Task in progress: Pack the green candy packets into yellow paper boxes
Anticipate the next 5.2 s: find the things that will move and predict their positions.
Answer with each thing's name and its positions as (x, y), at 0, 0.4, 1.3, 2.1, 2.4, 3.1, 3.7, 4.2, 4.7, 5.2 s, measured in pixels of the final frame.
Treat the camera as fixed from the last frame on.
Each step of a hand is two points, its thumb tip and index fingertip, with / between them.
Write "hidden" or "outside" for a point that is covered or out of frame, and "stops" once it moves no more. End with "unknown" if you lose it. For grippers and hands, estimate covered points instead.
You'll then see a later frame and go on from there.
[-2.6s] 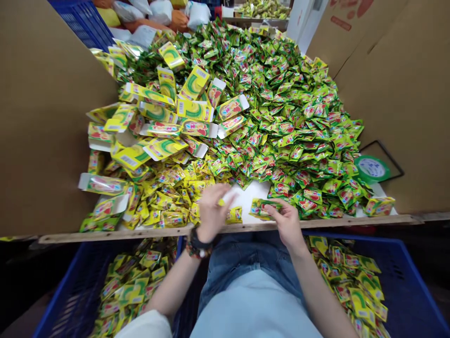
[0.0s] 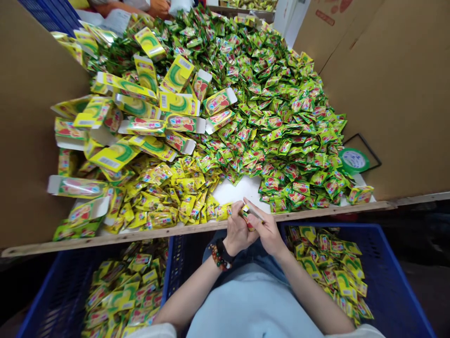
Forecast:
yellow paper box: (247, 216) (248, 214) (244, 214) (247, 217) (249, 215) (281, 236) hidden hidden hidden hidden
bunch of green and yellow candy packets: hidden hidden hidden hidden hidden hidden (270, 200) (229, 209) (242, 210) (245, 208)
left hand: (256, 222)/(246, 204) (254, 217)/(249, 202) (256, 227)/(250, 203) (258, 229)/(254, 206) (255, 223)/(250, 205) (272, 231)/(268, 215) (222, 214)/(223, 208) (225, 213)/(226, 204) (245, 216)/(238, 206) (238, 206)/(230, 204)
right hand: (248, 216)/(242, 200) (249, 212)/(243, 198) (252, 227)/(248, 198) (254, 228)/(245, 217) (251, 226)/(244, 212) (288, 232)/(277, 221) (271, 206)/(265, 208) (229, 207)/(226, 209) (242, 206)/(237, 206) (247, 201)/(244, 201)

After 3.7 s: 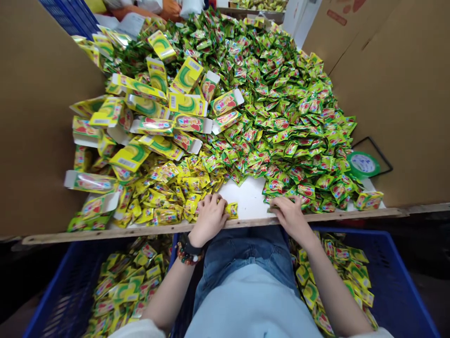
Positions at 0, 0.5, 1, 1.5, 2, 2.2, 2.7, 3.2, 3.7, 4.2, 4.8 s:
yellow paper box: (188, 143) (188, 143) (188, 143) (188, 143) (188, 143) (188, 145) (223, 166) (253, 210) (256, 213) (254, 217) (252, 220)
bunch of green and yellow candy packets: (274, 202) (233, 209) (245, 210) (248, 208) (259, 200) (269, 196) (278, 193) (270, 204) (265, 206) (259, 208) hidden
left hand: (226, 214)/(227, 208) (229, 213)/(230, 204) (248, 216)/(241, 206) (242, 207)/(233, 204) (213, 184)/(217, 179) (180, 147)/(190, 135) (216, 170)/(222, 153) (253, 214)/(255, 196) (263, 221)/(256, 203) (262, 220)/(256, 204) (261, 221)/(252, 205)
right hand: (275, 208)/(268, 209) (233, 207)/(229, 209) (246, 207)/(241, 206) (251, 202)/(248, 202) (260, 194)/(262, 193) (274, 192)/(276, 188) (282, 190)/(282, 185) (270, 199)/(266, 197) (266, 200)/(263, 198) (259, 207)/(254, 194) (257, 213)/(269, 189)

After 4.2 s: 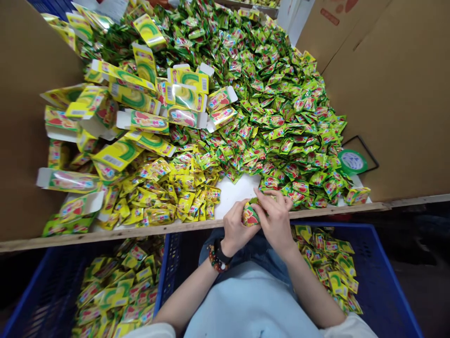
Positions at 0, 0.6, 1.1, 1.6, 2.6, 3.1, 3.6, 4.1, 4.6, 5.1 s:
yellow paper box: (144, 121) (144, 121) (144, 121) (144, 121) (144, 121) (144, 121) (144, 121) (132, 119) (231, 184) (246, 213)
bunch of green and yellow candy packets: hidden hidden hidden hidden (284, 202) (246, 204) (250, 207) (263, 199) (269, 198) (255, 206)
left hand: (258, 218)/(252, 202) (257, 219)/(248, 202) (249, 214)/(248, 201) (247, 214)/(248, 200) (212, 195)/(212, 188) (242, 199)/(241, 202) (239, 198)/(235, 188) (157, 124)/(150, 124) (241, 188)/(224, 184) (255, 216)/(251, 199)
right hand: (256, 205)/(250, 191) (254, 211)/(265, 186) (247, 211)/(243, 198) (247, 213)/(238, 199) (290, 207)/(283, 196) (255, 200)/(249, 198) (253, 204)/(251, 200) (268, 198)/(264, 194) (274, 203)/(271, 197) (258, 203)/(248, 204)

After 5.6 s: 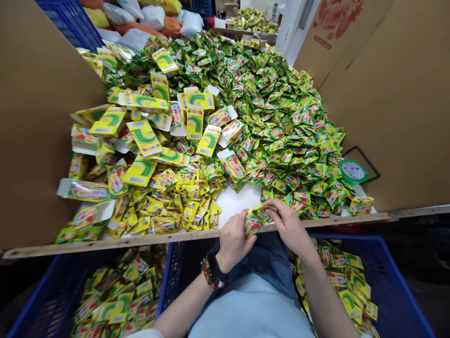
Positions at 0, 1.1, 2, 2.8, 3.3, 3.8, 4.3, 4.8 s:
yellow paper box: (232, 164) (232, 164) (232, 164) (232, 164) (232, 164) (232, 164) (233, 162) (250, 201)
bunch of green and yellow candy packets: hidden hidden hidden (259, 205) (250, 216) (244, 208) (268, 207) (282, 201)
left hand: (252, 232)/(249, 211) (257, 228)/(247, 207) (219, 181)/(217, 173) (206, 176)/(213, 165) (211, 201)/(210, 205) (243, 210)/(242, 203) (237, 169)/(219, 159) (243, 202)/(247, 196)
right hand: (269, 209)/(260, 207) (248, 225)/(243, 211) (292, 227)/(289, 224) (258, 200)/(253, 200) (247, 212)/(244, 211) (245, 207)/(244, 203) (269, 204)/(270, 202) (291, 200)/(288, 198)

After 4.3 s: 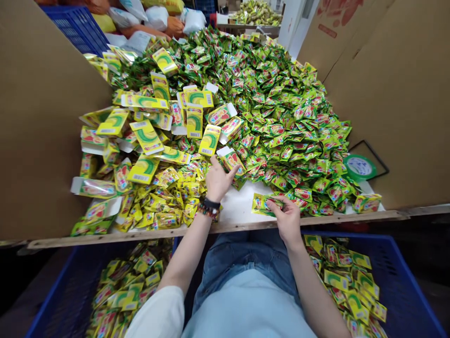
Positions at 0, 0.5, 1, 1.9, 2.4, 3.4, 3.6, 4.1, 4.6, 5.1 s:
yellow paper box: (231, 161) (247, 199) (253, 221) (250, 223) (246, 221) hidden hidden hidden hidden hidden
yellow paper box: (210, 140) (210, 140) (210, 140) (210, 140) (210, 140) (210, 140) (210, 140) (210, 140) (209, 140) (242, 197)
bunch of green and yellow candy packets: (266, 205) (277, 198) (261, 211) hidden hidden hidden hidden hidden hidden hidden
bunch of green and yellow candy packets: hidden hidden hidden hidden hidden (268, 192) (256, 197) (243, 203) (265, 204) (278, 206)
left hand: (236, 167)/(218, 158) (241, 200)/(245, 194) (256, 229)/(254, 206) (257, 231)/(248, 214) (254, 225)/(246, 206) (215, 210)/(215, 209) (216, 206)/(218, 208) (243, 205)/(233, 199) (212, 146)/(202, 143) (240, 205)/(241, 183)
right hand: (266, 202)/(268, 200) (286, 198)/(284, 195) (263, 204)/(255, 204) (250, 218)/(246, 203) (247, 219)/(242, 206) (267, 197)/(264, 198) (266, 193)/(262, 197) (255, 199)/(252, 201) (268, 203)/(270, 202) (283, 201)/(285, 199)

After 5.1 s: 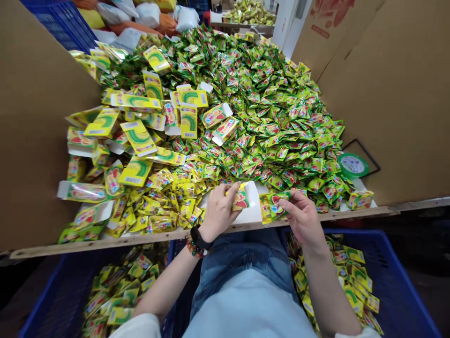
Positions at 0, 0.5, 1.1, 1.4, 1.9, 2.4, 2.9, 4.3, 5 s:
yellow paper box: (239, 197) (246, 220) (242, 223) (244, 220) (247, 218) (249, 218) (306, 242) hidden hidden
yellow paper box: (167, 157) (167, 157) (167, 157) (167, 157) (167, 157) (167, 157) (167, 157) (167, 157) (179, 153)
bunch of green and yellow candy packets: (275, 206) (263, 212) hidden hidden hidden hidden hidden hidden hidden
bunch of green and yellow candy packets: hidden hidden hidden hidden hidden hidden hidden (241, 209) (265, 205)
left hand: (237, 205)/(238, 184) (249, 228)/(248, 207) unknown
right hand: (280, 201)/(282, 199) (263, 207)/(262, 210) (251, 221)/(246, 206) (245, 222)/(240, 208) (249, 214)/(243, 202) (246, 221)/(239, 206) (293, 231)/(287, 224) (246, 202)/(245, 204) (269, 205)/(269, 199)

